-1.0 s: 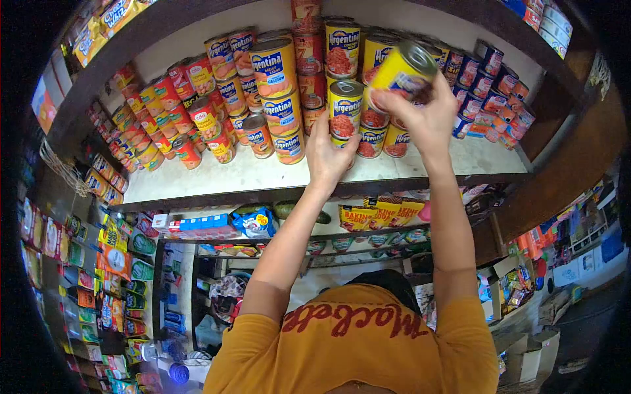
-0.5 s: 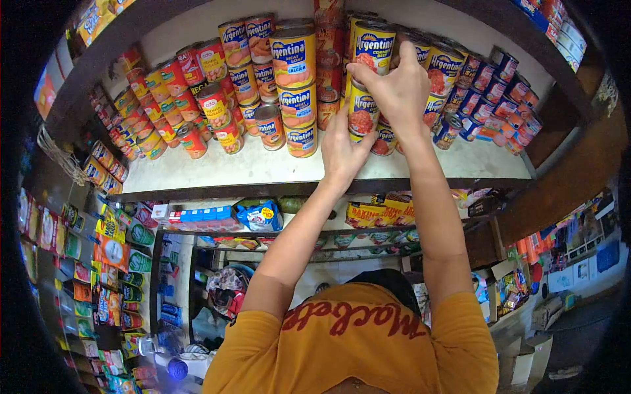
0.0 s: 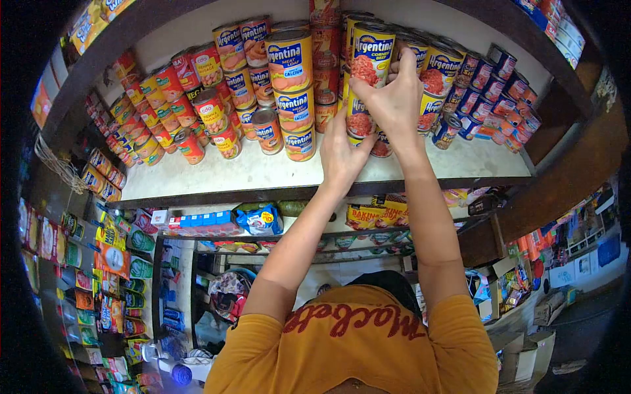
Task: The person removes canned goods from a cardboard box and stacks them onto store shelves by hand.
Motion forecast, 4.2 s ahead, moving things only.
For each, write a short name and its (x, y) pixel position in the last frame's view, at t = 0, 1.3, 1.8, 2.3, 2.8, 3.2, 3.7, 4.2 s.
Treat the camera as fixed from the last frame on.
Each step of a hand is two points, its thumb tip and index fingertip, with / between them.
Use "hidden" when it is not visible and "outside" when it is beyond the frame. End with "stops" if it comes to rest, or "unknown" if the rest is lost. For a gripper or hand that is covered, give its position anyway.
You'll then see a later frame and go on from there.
left hand: (372, 137)/(344, 105) (374, 134)/(348, 111) (375, 135)/(345, 108) (376, 134)/(348, 111) (371, 147)/(350, 117) (377, 139)/(349, 119) (376, 136)/(346, 115) (385, 122)/(337, 87)
right hand: (359, 76)/(393, 54) (360, 85)/(397, 52) (359, 86)/(401, 51) (359, 87)/(397, 56) (359, 89)/(396, 60) (360, 88)/(394, 61) (381, 105)/(417, 80) (465, 269)/(474, 259)

